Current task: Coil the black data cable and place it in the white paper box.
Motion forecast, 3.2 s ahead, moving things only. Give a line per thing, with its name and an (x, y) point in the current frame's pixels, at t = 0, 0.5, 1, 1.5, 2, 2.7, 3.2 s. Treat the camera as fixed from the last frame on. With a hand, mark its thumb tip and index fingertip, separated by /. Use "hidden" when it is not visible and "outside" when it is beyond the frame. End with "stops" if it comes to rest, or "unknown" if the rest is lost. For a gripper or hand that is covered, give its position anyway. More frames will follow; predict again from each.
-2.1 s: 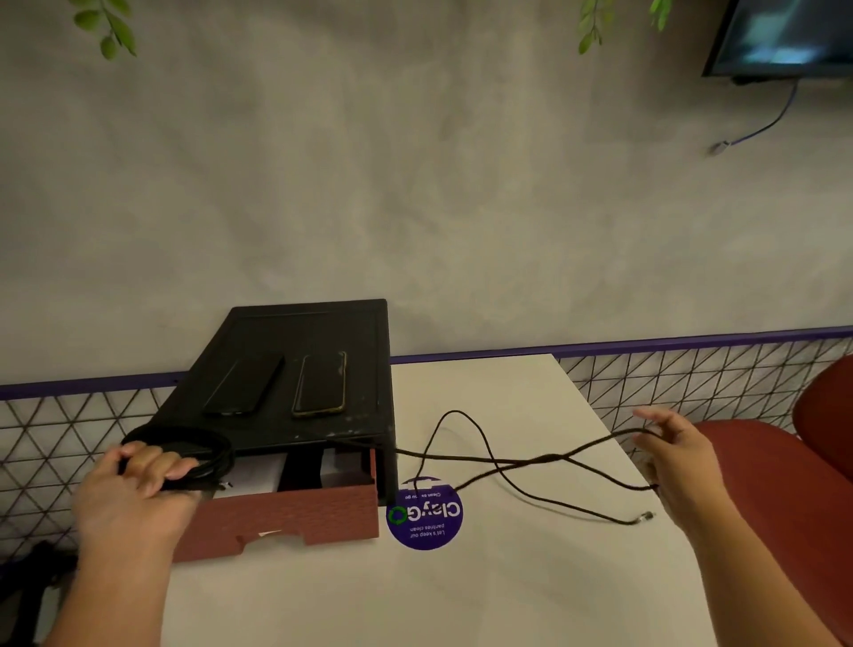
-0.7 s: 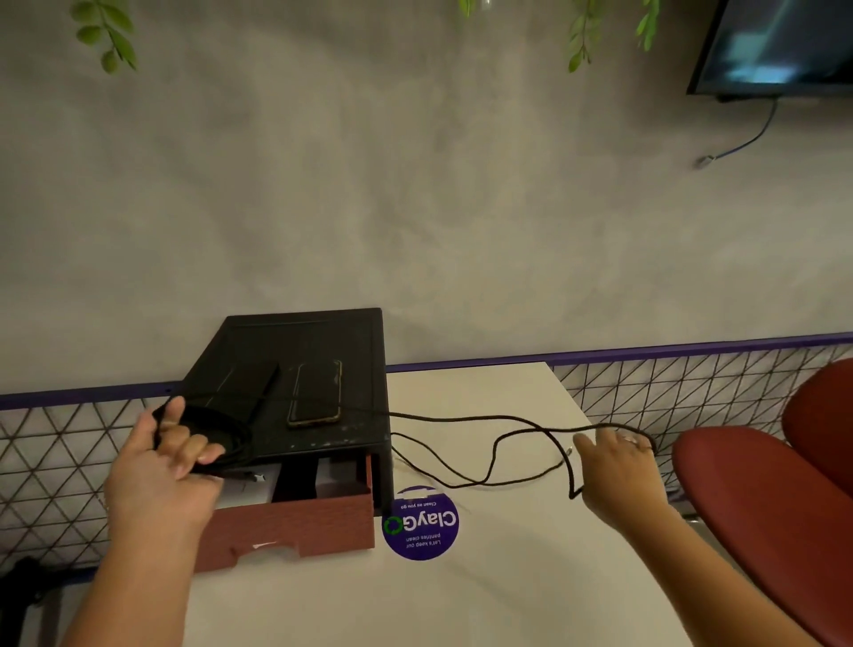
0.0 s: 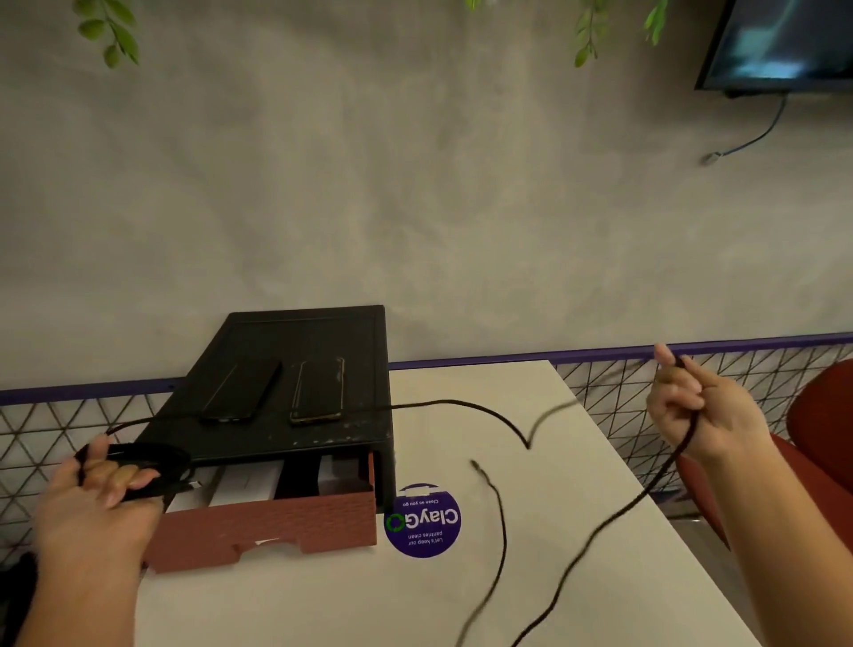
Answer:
black data cable: (163, 464) (224, 454) (264, 436) (374, 442) (403, 425) (387, 426) (460, 513)
left hand: (77, 482)/(147, 443) (141, 430)/(175, 415) (198, 404)/(237, 395) (327, 392)/(376, 407) (328, 378)/(379, 362) (428, 447)/(422, 470) (463, 481)/(432, 508)
right hand: (668, 337)/(656, 346) (601, 369)/(578, 353) (493, 389)/(441, 349) (388, 445)/(379, 388) (420, 416)/(392, 425) (409, 515)/(387, 504) (440, 474)/(429, 457)

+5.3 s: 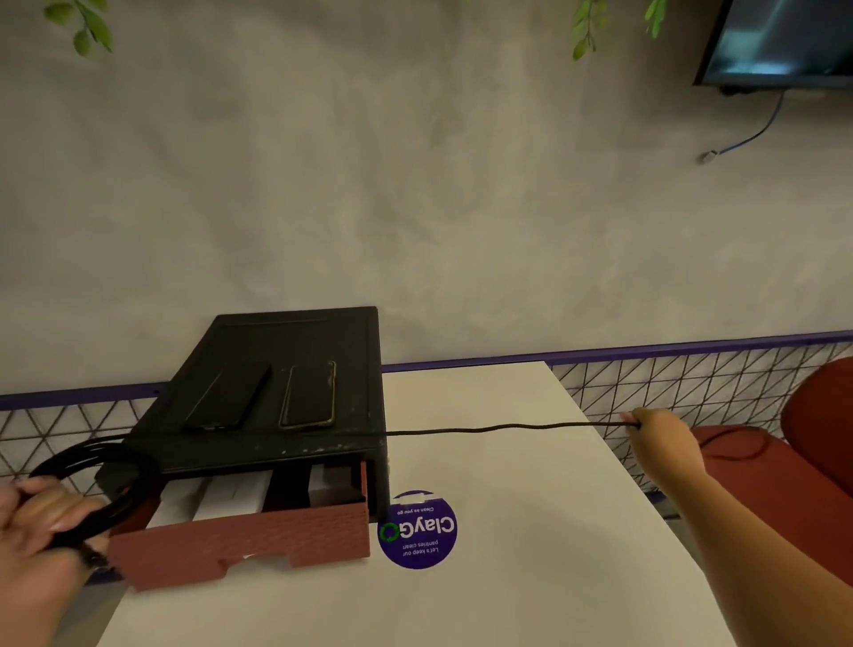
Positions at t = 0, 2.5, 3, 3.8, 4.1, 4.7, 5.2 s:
black data cable: hidden (230, 486) (237, 504) (343, 459) (346, 422) (398, 425) (462, 496)

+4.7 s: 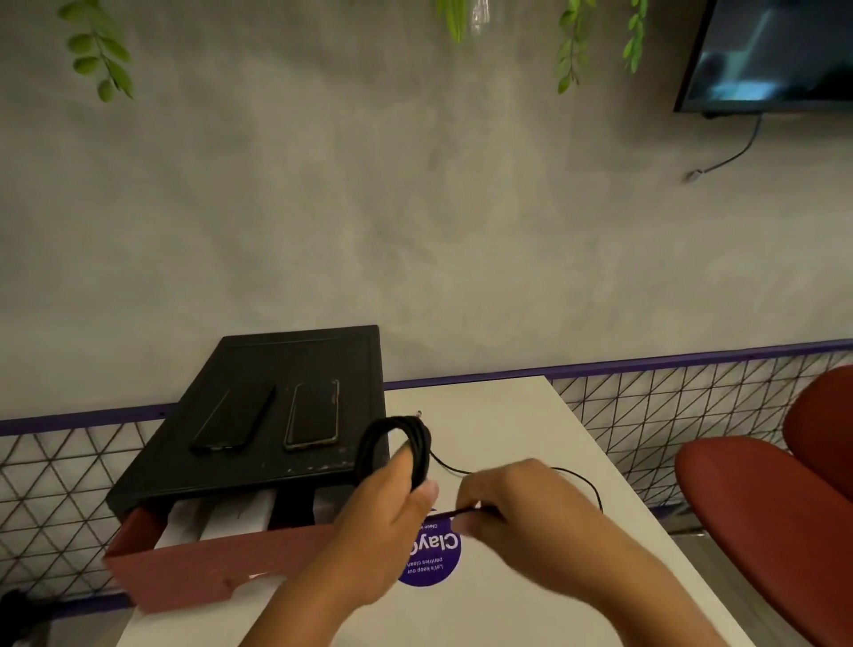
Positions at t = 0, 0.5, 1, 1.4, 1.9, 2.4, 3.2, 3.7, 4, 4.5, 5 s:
black data cable: (400, 440) (461, 505) (434, 475) (356, 424) (383, 458) (461, 518) (449, 465) (439, 436) (437, 441) (386, 406) (359, 373)
left hand: (436, 469)/(442, 452) (431, 451)/(423, 496) (373, 408)/(401, 443) (260, 394)/(316, 385) (417, 465)/(402, 429) (455, 482)/(480, 540) (394, 399)/(407, 474) (397, 373)/(400, 446) (390, 367)/(396, 456) (310, 345)/(319, 415) (278, 315)/(322, 368)
right hand: (439, 510)/(444, 509) (474, 422)/(422, 413) (438, 423)/(423, 438) (459, 503)/(441, 487) (414, 561)/(401, 548) (455, 485)/(454, 466) (459, 366)/(447, 434) (474, 353)/(440, 415) (470, 368)/(449, 424) (449, 427)/(441, 456) (353, 560)/(337, 552)

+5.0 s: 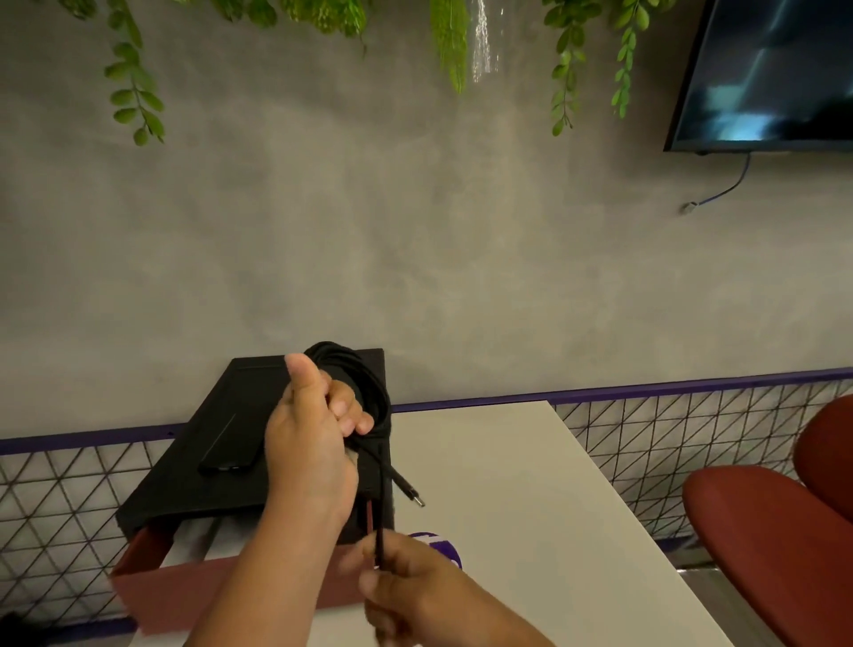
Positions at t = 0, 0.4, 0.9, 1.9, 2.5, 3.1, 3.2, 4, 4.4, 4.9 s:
black data cable: (363, 398) (410, 450) (446, 478) (349, 417) (378, 433) (439, 500) (438, 495) (402, 486) (437, 502) (435, 503)
left hand: (291, 344)/(329, 392) (420, 437)/(426, 483) (405, 400)/(415, 469) (294, 368)/(302, 400) (406, 437)/(408, 441) (441, 462)/(429, 489) (421, 450)/(414, 484) (354, 423)/(361, 471) (387, 435)/(397, 479) (407, 441)/(411, 490)
right hand: (353, 579)/(338, 570) (395, 522)/(381, 524) (458, 403)/(418, 405) (486, 486)/(472, 479) (414, 539)/(422, 552) (443, 438)/(432, 433) (459, 425)/(431, 453) (506, 481)/(493, 492) (457, 469)/(436, 467) (432, 511)/(433, 512)

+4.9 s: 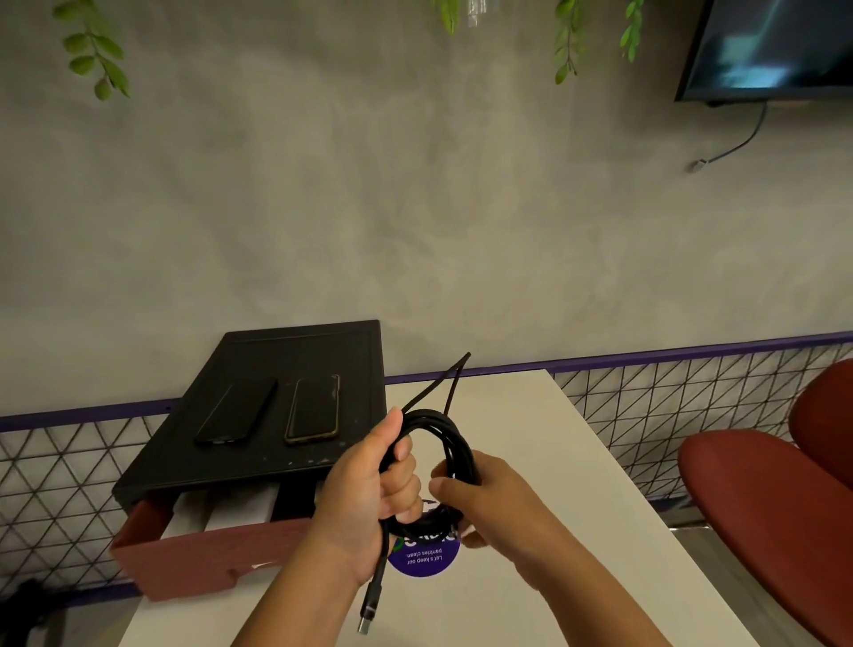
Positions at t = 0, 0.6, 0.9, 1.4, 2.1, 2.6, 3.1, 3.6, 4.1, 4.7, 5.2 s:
black data cable: (429, 474) (351, 442) (391, 441) (417, 438) (414, 436) (384, 447) (445, 573) (450, 576) (456, 592) (432, 645) outside
left hand: (398, 412)/(404, 462) (314, 387)/(320, 429) (335, 378)/(354, 428) (359, 388)/(390, 439) (394, 394)/(387, 454) (339, 388)/(355, 424) (425, 441)/(452, 511) (439, 470)/(452, 546) (455, 549)/(444, 505) (412, 562)/(423, 566) (307, 589)/(315, 597)
right hand: (427, 481)/(428, 482) (536, 495)/(506, 494) (525, 444)/(515, 415) (446, 437)/(426, 439) (416, 489)/(413, 511) (385, 558)/(406, 575) (407, 479)/(413, 509) (416, 470)/(406, 462) (451, 540)/(435, 535) (423, 577)/(410, 563) (310, 582)/(305, 595)

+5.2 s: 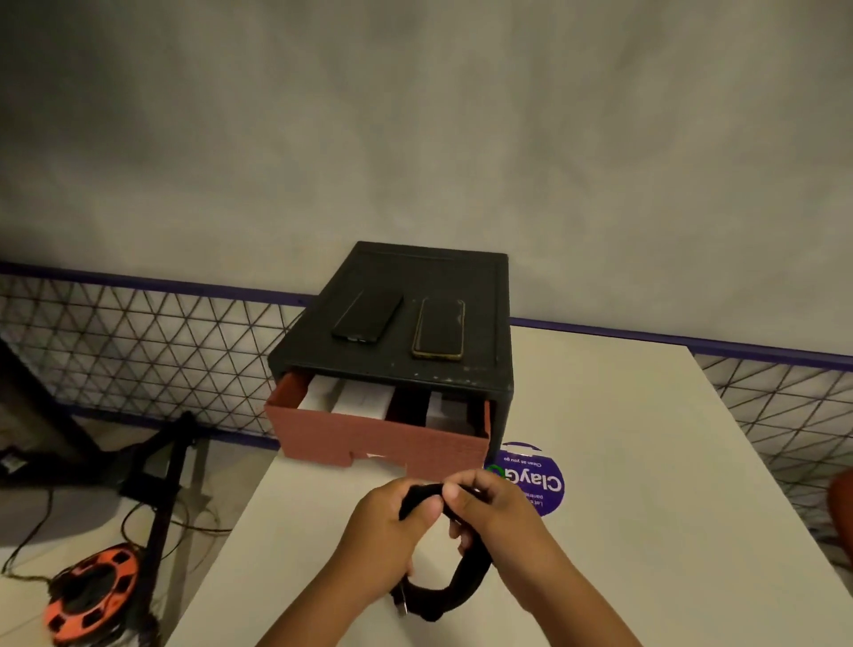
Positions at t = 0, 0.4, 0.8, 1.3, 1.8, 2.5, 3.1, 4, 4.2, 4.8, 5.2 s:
black data cable: (443, 558) (313, 499) (310, 527) (416, 536) (516, 538) (539, 544) (526, 550) stops
red plastic drawer: (376, 440) (376, 440) (376, 440) (376, 440) (376, 440) (376, 440) (376, 440) (367, 467) (358, 506) (321, 569) (321, 569)
left hand: (435, 492)/(444, 502) (318, 454)/(322, 469) (330, 487)/(332, 500) (422, 505)/(435, 485) (493, 514)/(502, 495) (533, 553)/(519, 497) (436, 469)/(439, 468) (316, 447)/(372, 459) (298, 478)/(366, 495) (361, 572)/(365, 581) (317, 496)/(304, 483)
right hand: (440, 487)/(434, 497) (380, 439)/(375, 451) (336, 478)/(338, 476) (457, 514)/(435, 508) (556, 527)/(543, 523) (578, 529)/(569, 525) (574, 480)/(575, 474) (442, 381)/(451, 361) (441, 382)/(451, 361) (435, 401)/(451, 372) (418, 551)/(432, 517)

